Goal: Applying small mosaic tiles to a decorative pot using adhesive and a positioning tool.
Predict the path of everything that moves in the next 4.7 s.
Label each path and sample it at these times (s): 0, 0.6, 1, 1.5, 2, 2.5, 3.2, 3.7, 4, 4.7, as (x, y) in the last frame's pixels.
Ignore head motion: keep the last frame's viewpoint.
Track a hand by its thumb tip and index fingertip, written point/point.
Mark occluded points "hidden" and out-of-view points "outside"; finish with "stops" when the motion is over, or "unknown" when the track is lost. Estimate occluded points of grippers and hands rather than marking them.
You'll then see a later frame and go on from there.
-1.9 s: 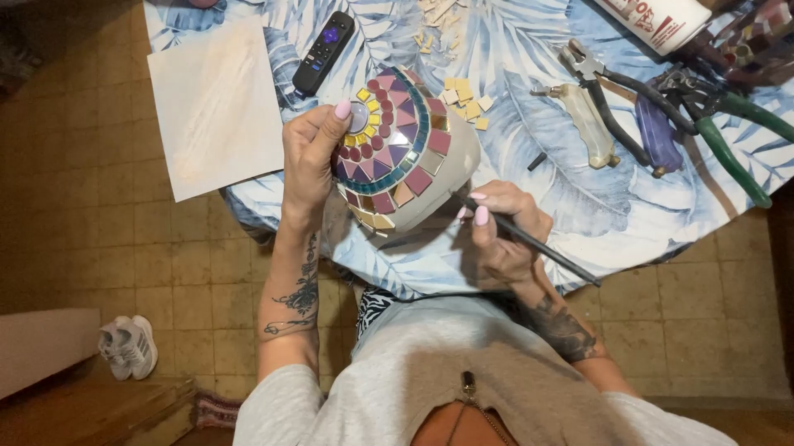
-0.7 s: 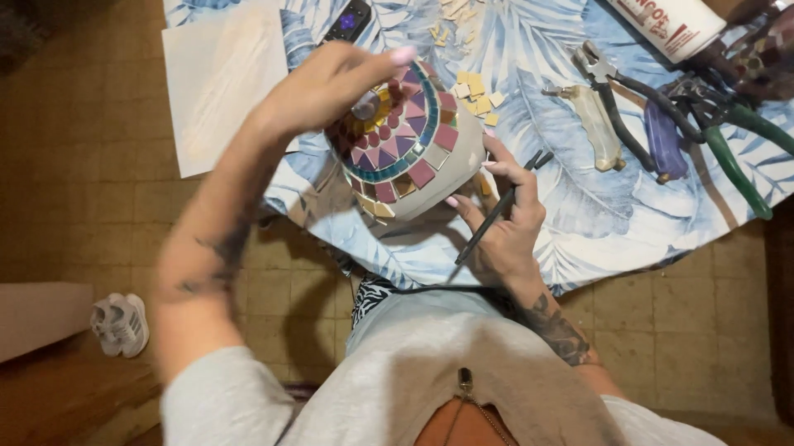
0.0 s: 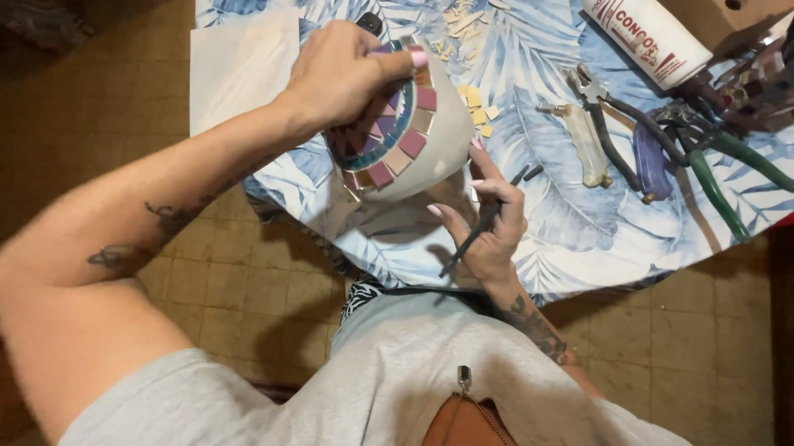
mosaic-tiled grey pot: (402, 121) (423, 91) (412, 97) (422, 117) (423, 117) (414, 121) (414, 122) (415, 121) stops
black pencil-like tool: (484, 221) (534, 210) (516, 206) (516, 226) (492, 234) (494, 227) (492, 230) (503, 222) (520, 219) (514, 222)
left hand: (423, 52)/(382, 95) (401, 23)/(383, 30) (388, 32)/(351, 72) (408, 65)/(363, 102) (411, 66)/(364, 100) (412, 65)/(365, 105) (411, 68)/(366, 107) stops
right hand: (435, 208)/(475, 189) (506, 179)/(523, 170) (490, 175)/(504, 169) (498, 193)/(504, 182) (458, 205)/(466, 199) (463, 198)/(472, 196) (461, 203)/(468, 198) (470, 196)/(479, 194) (484, 190)/(495, 190) (475, 194)/(486, 192)

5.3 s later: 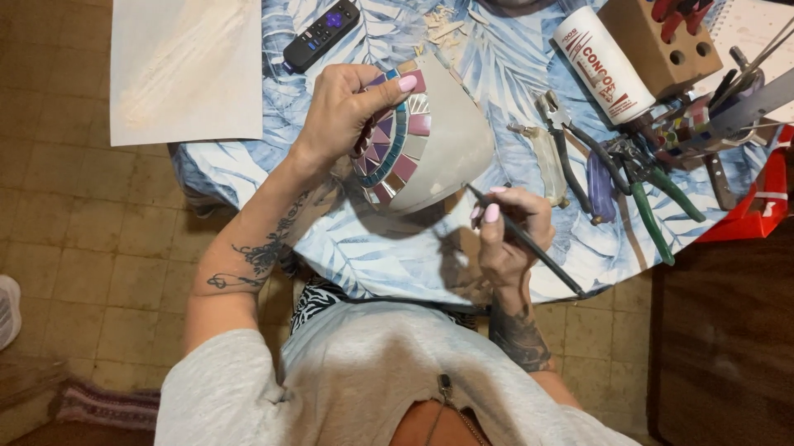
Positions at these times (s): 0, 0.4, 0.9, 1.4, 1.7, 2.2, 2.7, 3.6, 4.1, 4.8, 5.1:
black pencil-like tool: (526, 240) (517, 241) (520, 241) (501, 250) (511, 243) (528, 238) (527, 236) (533, 230) (532, 232) (511, 208) (511, 207)
left hand: (413, 81)/(354, 109) (411, 82)/(354, 109) (409, 83)/(354, 111) (409, 83)/(352, 107) (407, 84)/(348, 108) (406, 87)/(353, 115) (395, 86)/(371, 117) (395, 89)/(373, 122) (395, 90)/(375, 122) (406, 96)/(382, 124) (465, 54)/(420, 77)
right hand: (495, 209)/(502, 196) (490, 210)/(492, 204) (492, 204)/(489, 196) (470, 215)/(472, 206) (484, 206)/(482, 198) (498, 201)/(495, 195) (501, 195)/(496, 193) (506, 189)/(499, 190) (505, 191)/(497, 191) (476, 184)/(516, 184) (473, 180)/(517, 190)

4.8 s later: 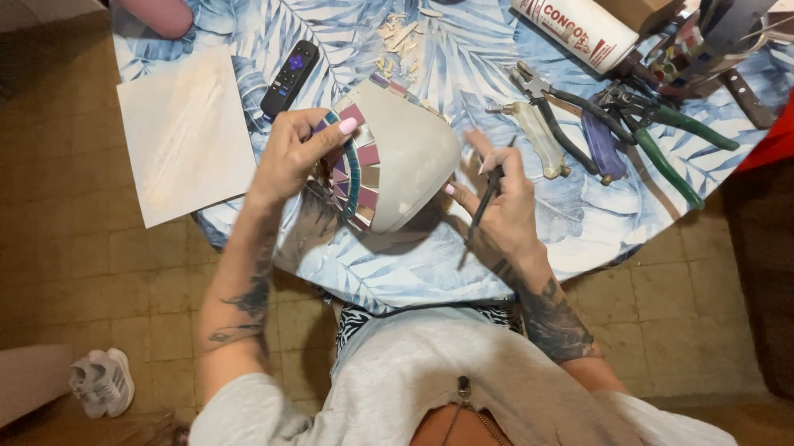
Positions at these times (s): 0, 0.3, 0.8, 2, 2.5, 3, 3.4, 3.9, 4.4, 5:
black pencil-like tool: (486, 198) (485, 198) (502, 239) (493, 240) (491, 242) (487, 246) (493, 242) (516, 230) (494, 245) (501, 242)
left hand: (353, 121)/(341, 153) (393, 67)/(365, 99) (409, 96)/(341, 130) (370, 96)/(316, 142) (373, 98)/(317, 141) (372, 99)/(324, 146) (374, 103)/(320, 147) (373, 102)/(316, 146) (374, 103)/(320, 150) (359, 103)/(344, 139)
right hand: (445, 184)/(485, 174) (440, 182)/(486, 179) (451, 216)/(498, 223) (448, 214)/(456, 204) (446, 214)/(454, 207) (441, 221)/(447, 212) (447, 218)/(453, 208) (476, 205)/(472, 200) (459, 219)/(461, 212) (464, 214)/(467, 215)

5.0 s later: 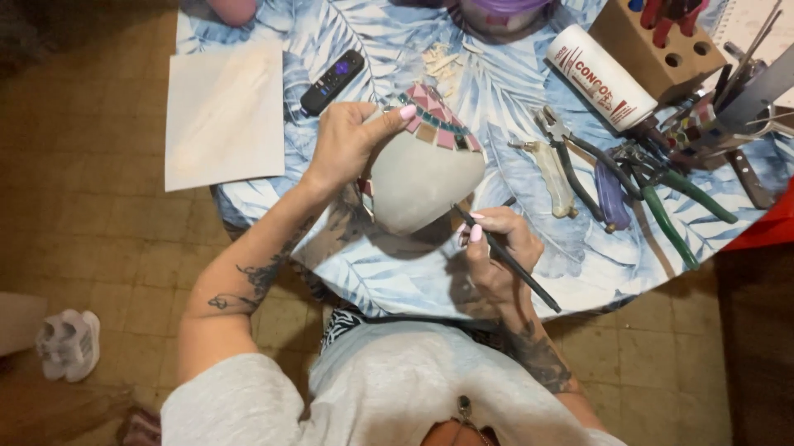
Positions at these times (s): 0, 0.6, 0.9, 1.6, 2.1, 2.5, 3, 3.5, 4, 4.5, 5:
black pencil-like tool: (506, 256) (506, 251) (494, 257) (520, 248) (496, 258) (520, 239) (530, 233) (523, 237) (530, 228) (529, 231) (524, 240)
left hand: (399, 108)/(377, 138) (397, 113)/(378, 141) (391, 111)/(375, 139) (389, 114)/(373, 142) (388, 115)/(373, 143) stops
right hand: (476, 224)/(479, 226) (477, 219)/(478, 222) (463, 226)/(464, 227) (484, 214)/(482, 213) (456, 223)/(458, 225) (485, 208)/(482, 211) (496, 203)/(489, 204) (492, 204)/(487, 205) (493, 200)/(487, 203) (496, 201)/(488, 207) (518, 207)/(505, 193)

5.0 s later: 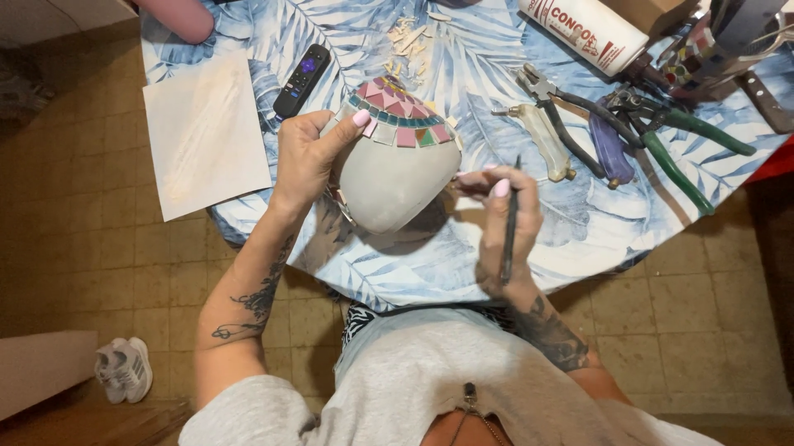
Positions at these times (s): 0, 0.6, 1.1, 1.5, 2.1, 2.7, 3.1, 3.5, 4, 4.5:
mosaic-tiled grey pot: (393, 154) (400, 166) (390, 169) (377, 135) (379, 146) (387, 150) stops
black pencil-like tool: (511, 221) (492, 231) (474, 249) (504, 264) (504, 229) (473, 248) (460, 255) (457, 257) (471, 248) (477, 247)
left hand: (356, 116)/(344, 147) (414, 114)/(367, 147) (415, 105)/(359, 128) (348, 57)/(317, 120) (361, 71)/(315, 129) (379, 75)/(325, 127) (384, 74)/(331, 126) stops
right hand: (498, 187)/(485, 173) (462, 206)/(481, 203) (438, 231)/(458, 227) (511, 256)/(489, 215) (461, 212)/(465, 201) (437, 225)/(441, 216) (425, 228)/(432, 223) (424, 232)/(428, 225) (435, 225)/(444, 216) (438, 225)/(449, 216)

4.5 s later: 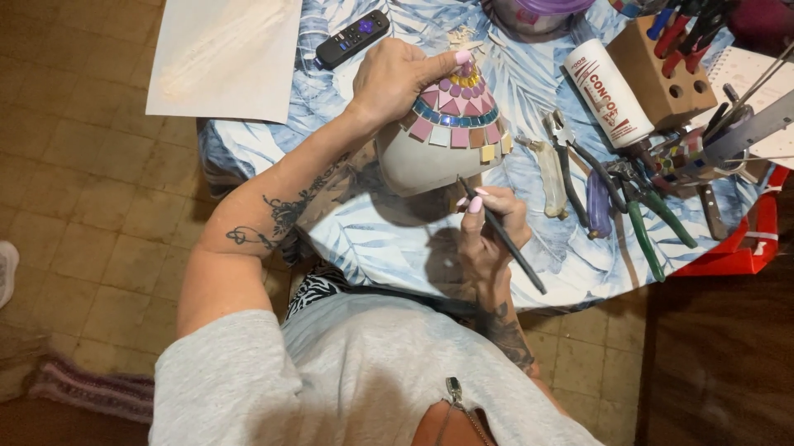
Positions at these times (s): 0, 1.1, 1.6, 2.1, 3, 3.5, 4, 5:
black pencil-like tool: (501, 234) (542, 230) (535, 226) (523, 229) (520, 230) (528, 221) (525, 229) (502, 236)
left hand: (465, 55)/(399, 84) (453, 60)/(390, 87) (454, 63)/(398, 92) (453, 63)/(416, 100) (452, 63)/(397, 99) (449, 65)/(394, 100) (450, 65)/(392, 99) (451, 66)/(387, 95)
right hand: (475, 203)/(483, 201) (521, 198)/(521, 198) (516, 193)/(514, 191) (499, 197)/(500, 197) (498, 197)/(502, 194) (510, 189)/(509, 190) (504, 197)/(504, 197) (480, 203)/(485, 198)

